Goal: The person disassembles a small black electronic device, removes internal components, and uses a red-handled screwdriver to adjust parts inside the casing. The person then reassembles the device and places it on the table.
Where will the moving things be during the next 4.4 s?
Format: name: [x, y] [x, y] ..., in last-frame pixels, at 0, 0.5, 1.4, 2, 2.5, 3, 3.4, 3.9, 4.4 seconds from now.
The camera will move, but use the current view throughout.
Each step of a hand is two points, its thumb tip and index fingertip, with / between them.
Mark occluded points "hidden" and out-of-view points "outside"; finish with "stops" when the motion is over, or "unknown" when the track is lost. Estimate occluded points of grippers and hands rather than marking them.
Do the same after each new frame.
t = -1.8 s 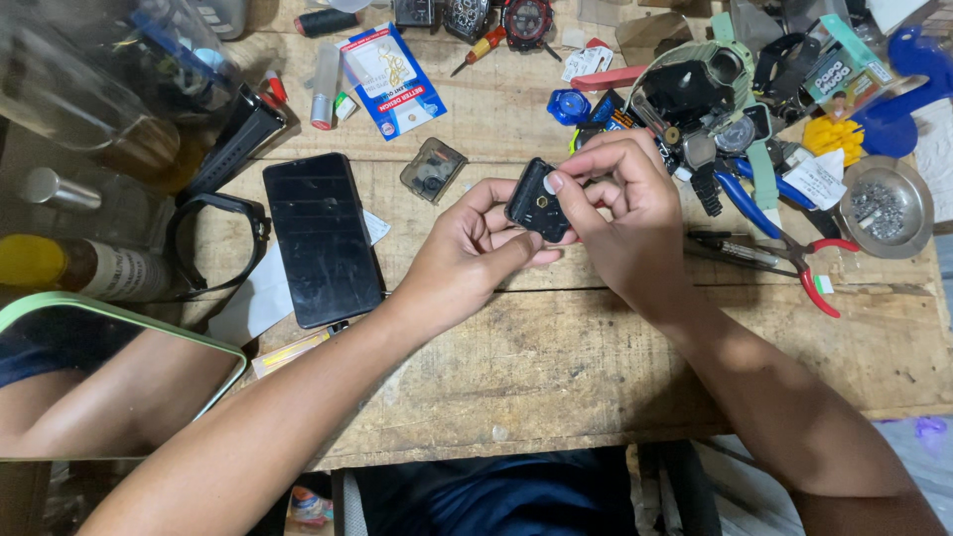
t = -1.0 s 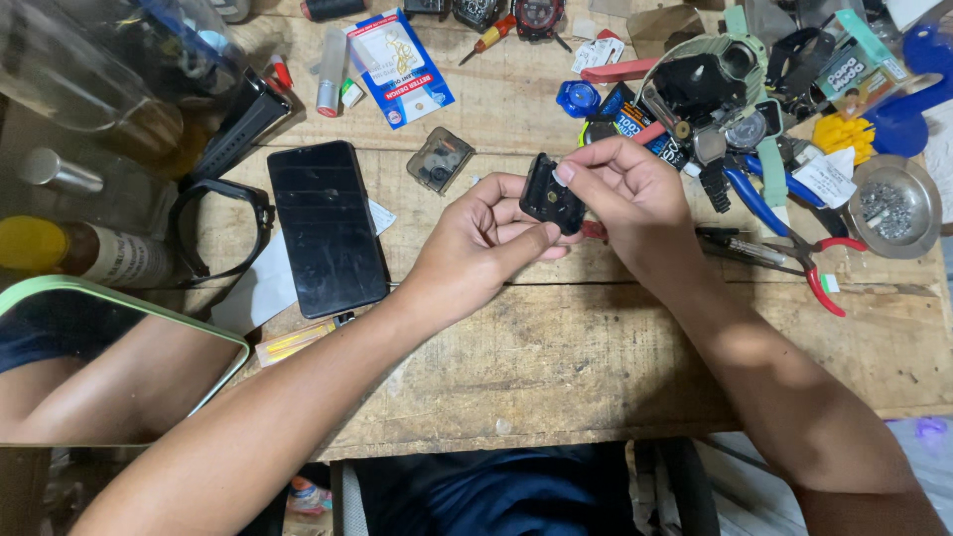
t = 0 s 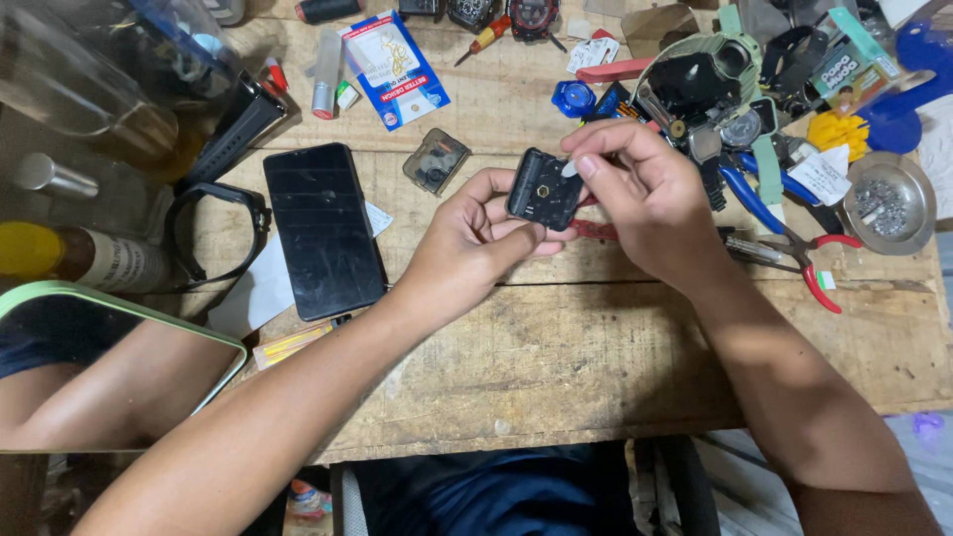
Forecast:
small white plastic gear: [570, 168] [578, 159] [562, 194] [558, 195] [566, 163] [564, 165] [561, 169] [561, 173] [547, 213]
right hand: [584, 157]/[578, 155] [597, 155]/[592, 145] [576, 199]/[574, 184] [567, 200]/[565, 187] [579, 166]/[584, 159] [578, 167]/[582, 165] [575, 174]/[574, 177] [573, 177]/[572, 182] [559, 191]/[567, 186]

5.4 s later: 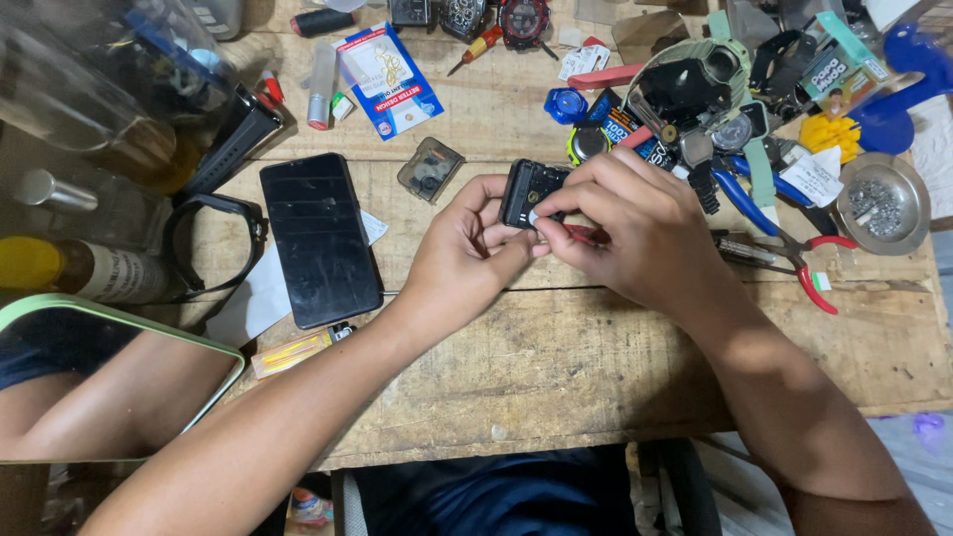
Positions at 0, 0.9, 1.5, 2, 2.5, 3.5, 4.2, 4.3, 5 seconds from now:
small black square clock movement casing: [535, 195] [536, 201] [537, 200] [538, 199] [538, 200] [448, 139] [432, 138] [438, 138] [518, 181]
small white plastic gear: [533, 217] [548, 185] [549, 190] [541, 222] [538, 223] [503, 218] [520, 203] [523, 201] [541, 186]
left hand: [543, 241]/[534, 198] [544, 244]/[538, 201] [543, 242]/[537, 202] [544, 244]/[537, 202] [544, 243]/[537, 204] [461, 173]/[442, 144] [451, 170]/[428, 142] [453, 175]/[433, 146] [520, 221]/[513, 172]
right hand: [539, 213]/[547, 212] [558, 186]/[565, 181] [558, 191]/[559, 174] [544, 220]/[553, 198] [544, 222]/[546, 214] [575, 186]/[566, 171] [502, 223]/[505, 209] [528, 202]/[527, 190] [553, 190]/[549, 177]

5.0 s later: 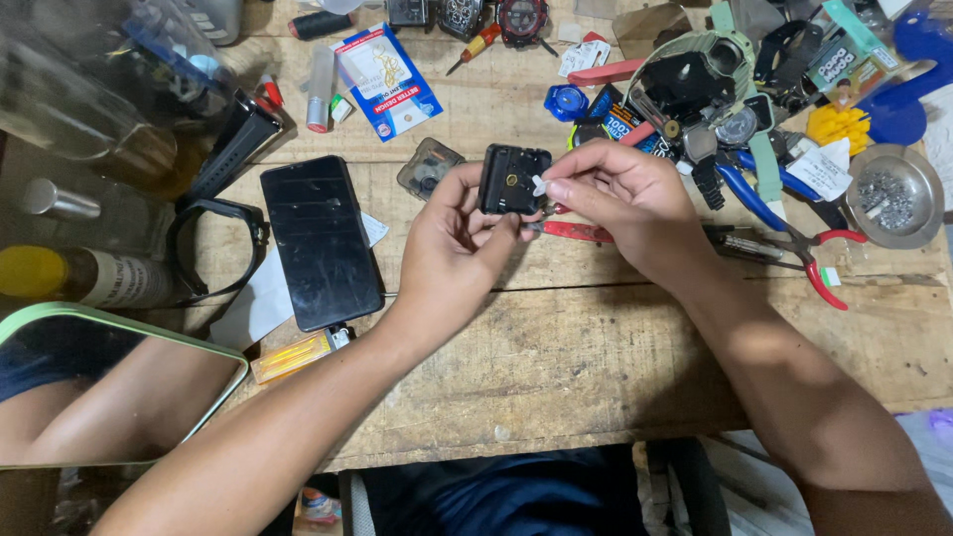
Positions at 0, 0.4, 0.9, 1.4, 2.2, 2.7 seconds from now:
left hand: [518, 220]/[511, 171] [521, 227]/[521, 180] [523, 232]/[525, 186] [530, 228]/[528, 180] stops
right hand: [551, 189]/[546, 175] [539, 203]/[537, 186] [538, 194]/[548, 179] [546, 192]/[553, 177] [553, 188]/[550, 162] [607, 149]/[595, 139]

